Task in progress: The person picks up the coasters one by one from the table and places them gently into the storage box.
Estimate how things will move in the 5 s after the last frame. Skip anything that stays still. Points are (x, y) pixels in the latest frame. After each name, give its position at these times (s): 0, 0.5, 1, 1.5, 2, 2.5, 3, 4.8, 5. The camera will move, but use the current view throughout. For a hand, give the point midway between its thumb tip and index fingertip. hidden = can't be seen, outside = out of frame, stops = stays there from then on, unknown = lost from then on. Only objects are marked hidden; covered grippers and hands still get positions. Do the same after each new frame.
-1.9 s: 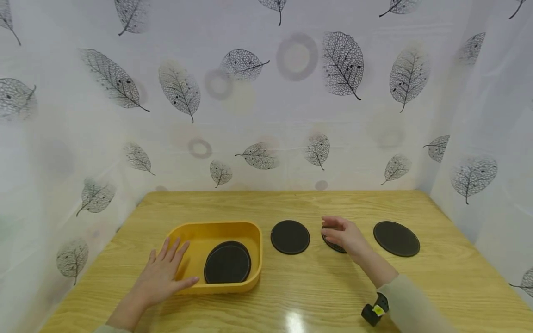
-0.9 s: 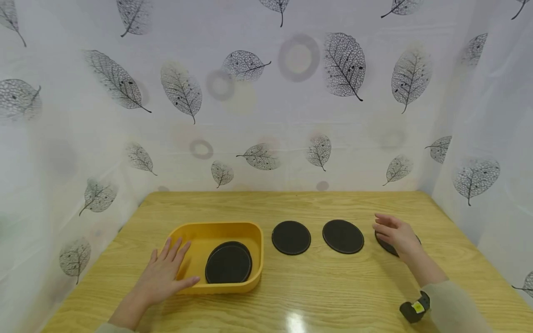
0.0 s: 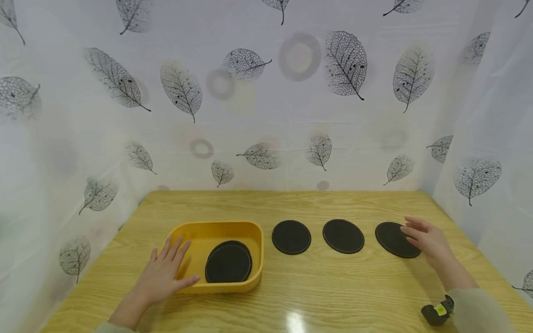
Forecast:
right hand: (401, 220) (404, 220) (407, 220) (404, 225) (400, 233) (400, 239) (402, 244) unknown

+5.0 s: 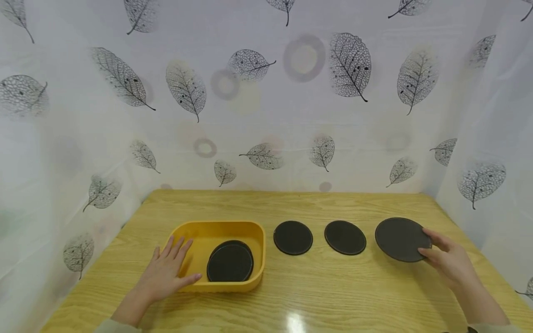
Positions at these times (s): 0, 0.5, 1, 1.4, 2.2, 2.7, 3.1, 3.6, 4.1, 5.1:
round black coaster: (403, 240) (380, 240) (347, 239) (319, 236) (267, 238) (252, 244) (244, 244) (239, 252) (228, 264) (228, 264)
right hand: (419, 240) (395, 238) (362, 234) (333, 231) (281, 231) (266, 235) (255, 234) (248, 235) (258, 233) (318, 223)

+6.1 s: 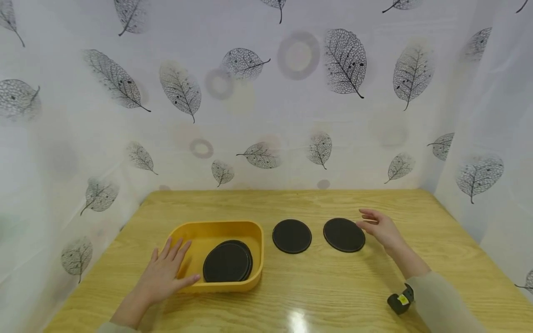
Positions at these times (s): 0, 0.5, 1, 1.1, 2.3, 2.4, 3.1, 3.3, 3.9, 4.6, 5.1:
round black coaster: (344, 235) (344, 235) (343, 235) (343, 235) (341, 237) (341, 237) (344, 235) (345, 234) (343, 234) (308, 238) (269, 243)
right hand: (359, 215) (353, 220) (349, 229) (349, 230) (345, 234) (345, 233) (349, 229) (353, 228) (354, 227) (319, 230) (280, 233)

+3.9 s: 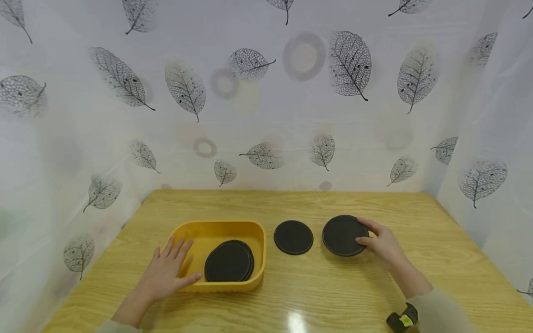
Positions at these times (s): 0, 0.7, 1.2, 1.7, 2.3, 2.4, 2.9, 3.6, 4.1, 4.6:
round black coaster: (346, 236) (311, 239) (272, 243) (248, 244) (239, 250) (238, 250) (231, 261) stops
right hand: (357, 229) (322, 232) (283, 233) (257, 234) (246, 237) (246, 237) (255, 233) (278, 232) (293, 227) (296, 218)

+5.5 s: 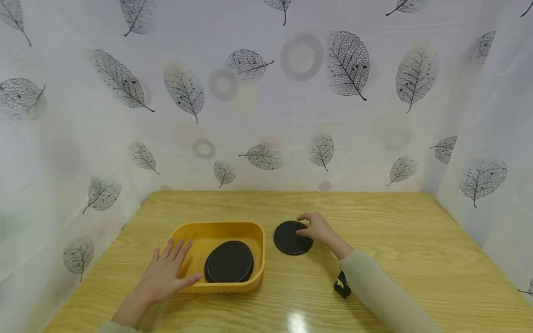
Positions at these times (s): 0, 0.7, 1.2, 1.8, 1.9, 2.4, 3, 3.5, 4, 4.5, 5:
round black coaster: (293, 238) (292, 241) (292, 243) (292, 242) (292, 242) (295, 243) (290, 230) (258, 238) (240, 245) (237, 249) (217, 263)
right hand: (297, 227) (292, 242) (294, 246) (296, 241) (297, 240) (302, 235) (302, 225) (270, 230) (250, 235) (244, 239) (249, 236)

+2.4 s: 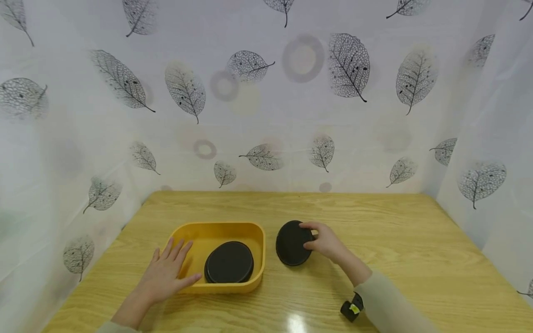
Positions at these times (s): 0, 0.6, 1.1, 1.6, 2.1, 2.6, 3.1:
round black coaster: (295, 243) (291, 230) (259, 239) (240, 246) (237, 249) (218, 263) (218, 263)
right hand: (302, 236) (302, 225) (271, 231) (250, 235) (244, 239) (249, 236) (269, 230)

